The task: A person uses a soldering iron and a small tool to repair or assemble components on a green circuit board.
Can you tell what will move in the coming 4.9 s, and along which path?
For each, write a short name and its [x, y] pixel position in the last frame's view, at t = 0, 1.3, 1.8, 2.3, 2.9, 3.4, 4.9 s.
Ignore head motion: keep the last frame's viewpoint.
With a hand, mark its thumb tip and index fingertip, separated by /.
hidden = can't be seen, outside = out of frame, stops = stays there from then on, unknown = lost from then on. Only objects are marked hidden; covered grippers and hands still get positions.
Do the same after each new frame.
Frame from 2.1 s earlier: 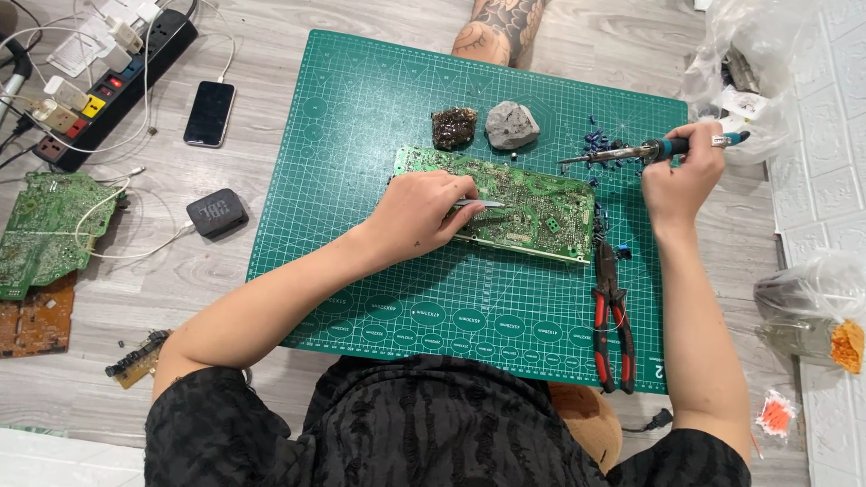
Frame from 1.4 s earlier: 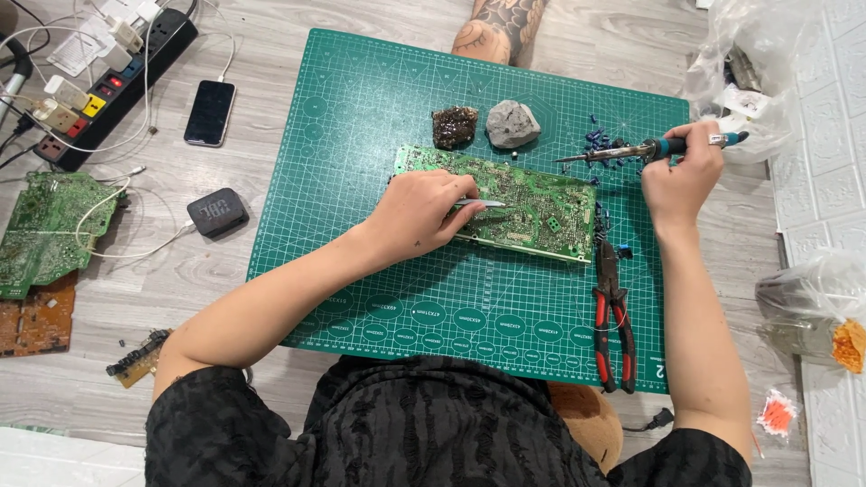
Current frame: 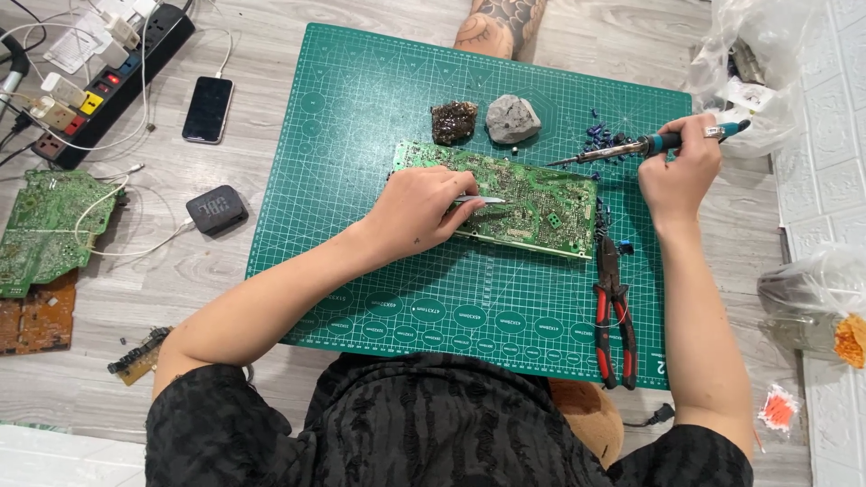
right hand: [667, 149]/[663, 138] [664, 150]/[660, 137] [663, 152]/[658, 139] [663, 152]/[659, 138] [662, 152]/[658, 140] [661, 155]/[655, 140] [630, 139]/[649, 144]

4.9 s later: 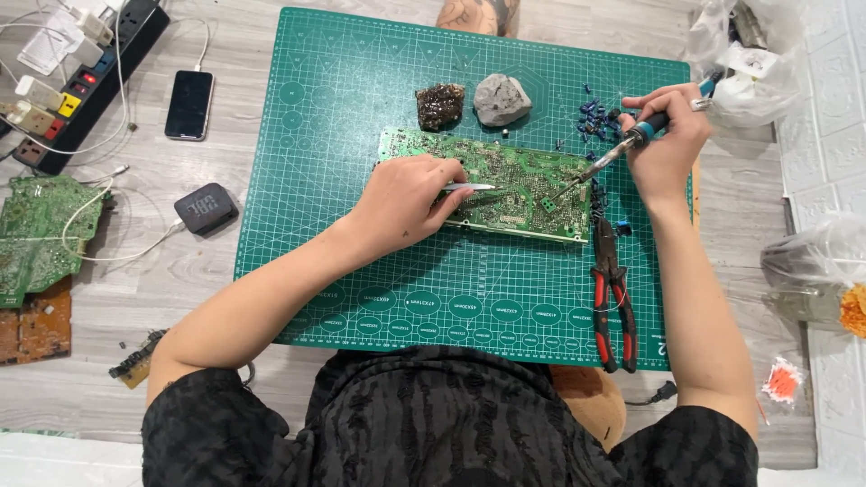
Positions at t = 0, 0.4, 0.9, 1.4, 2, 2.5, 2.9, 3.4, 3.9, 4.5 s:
teal-handled soldering iron: [636, 135] [627, 136] [615, 147] [611, 153] [617, 209] [574, 232] [560, 235] [558, 235] [639, 140] [630, 141]
left hand: [469, 188]/[454, 184] [465, 188]/[453, 185] [464, 187]/[456, 185] [464, 177]/[451, 174] [483, 192]/[484, 177] [493, 216]/[491, 201] [497, 222]/[487, 208] [492, 215]/[484, 212] [458, 191]/[449, 192] [470, 189]/[472, 179]
right hand: [623, 118]/[643, 122] [620, 120]/[637, 121] [597, 114]/[620, 134] [590, 120]/[617, 139] [543, 184]/[583, 184] [512, 211]/[548, 209] [504, 214]/[539, 214] [499, 212]/[534, 214] [633, 113]/[651, 120] [629, 117]/[644, 123]

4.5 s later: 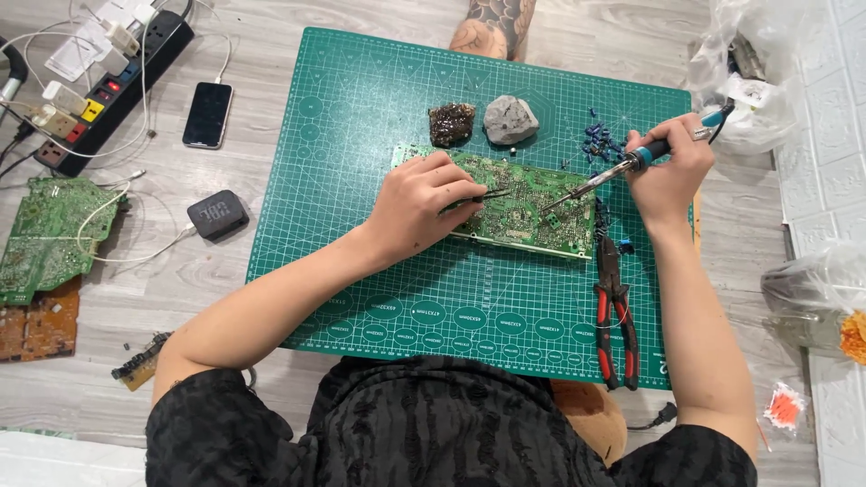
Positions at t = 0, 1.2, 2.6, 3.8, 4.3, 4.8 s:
teal-handled soldering iron: [635, 160] [638, 157] [634, 155] [631, 156] [625, 157] [615, 162]
left hand: [478, 201]/[481, 192] [476, 203]/[474, 193] [464, 203]/[470, 188] [462, 199]/[471, 192] [461, 203]/[473, 193] [459, 195]/[468, 189]
right hand: [634, 136]/[649, 142] [632, 139]/[648, 144] [644, 142]/[641, 133] [639, 151]/[635, 139] [633, 152]/[627, 140] [626, 150]/[613, 147]

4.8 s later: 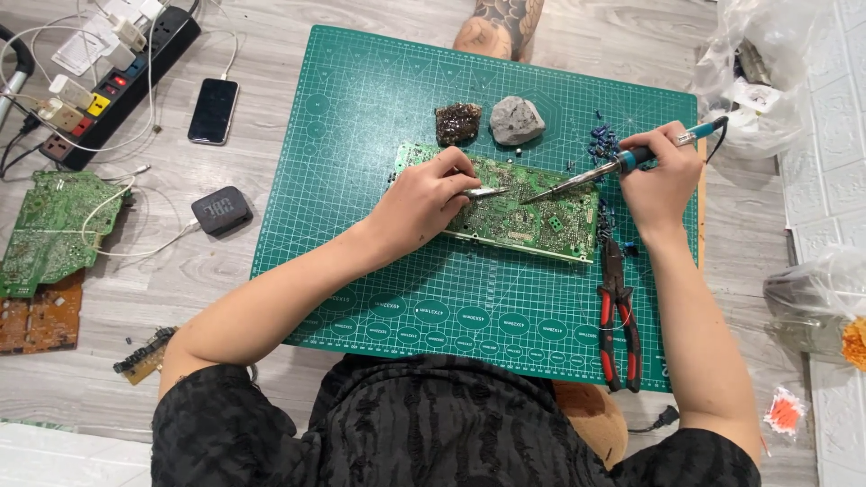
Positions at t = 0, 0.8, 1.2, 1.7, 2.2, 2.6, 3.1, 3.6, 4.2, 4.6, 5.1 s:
left hand: [464, 194]/[473, 187] [460, 195]/[476, 188] [458, 201]/[475, 191] [453, 199]/[476, 187] [456, 195]/[475, 186] [457, 189]/[473, 182] [474, 188]/[483, 177] [473, 198]/[492, 149] [481, 195]/[496, 161] [483, 193]/[492, 191] [471, 194]/[495, 190]
right hand: [632, 150]/[619, 147] [634, 152]/[629, 141] [635, 152]/[630, 141] [641, 152]/[636, 140] [635, 151]/[630, 138] [644, 139]/[642, 121] [647, 137]/[643, 121] [638, 149]/[633, 130] [638, 149]/[632, 136] stops

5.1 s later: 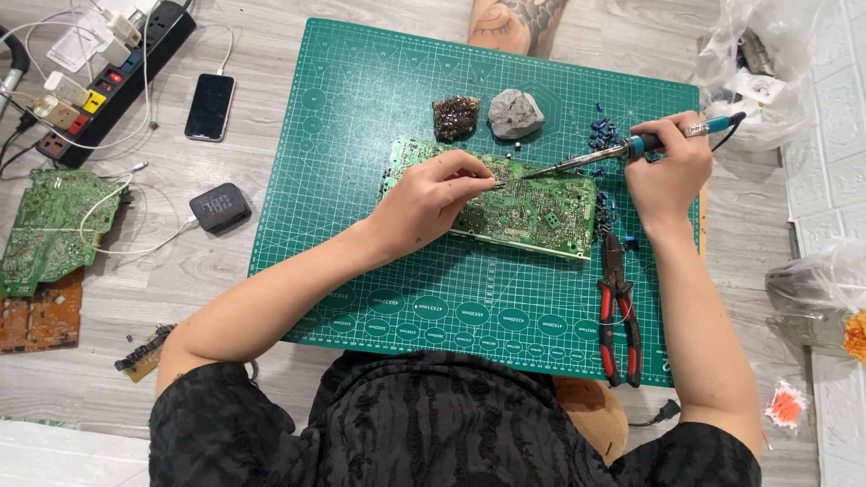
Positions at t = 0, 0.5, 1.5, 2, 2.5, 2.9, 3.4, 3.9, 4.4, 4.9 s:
left hand: [471, 192]/[495, 187] [474, 189]/[489, 178] [469, 192]/[488, 182] [476, 196]/[490, 185] [469, 201]/[481, 194] [465, 203]/[477, 201] [466, 201]/[479, 197] [483, 205]/[480, 196] [487, 207]/[476, 197] [487, 205]/[482, 192]

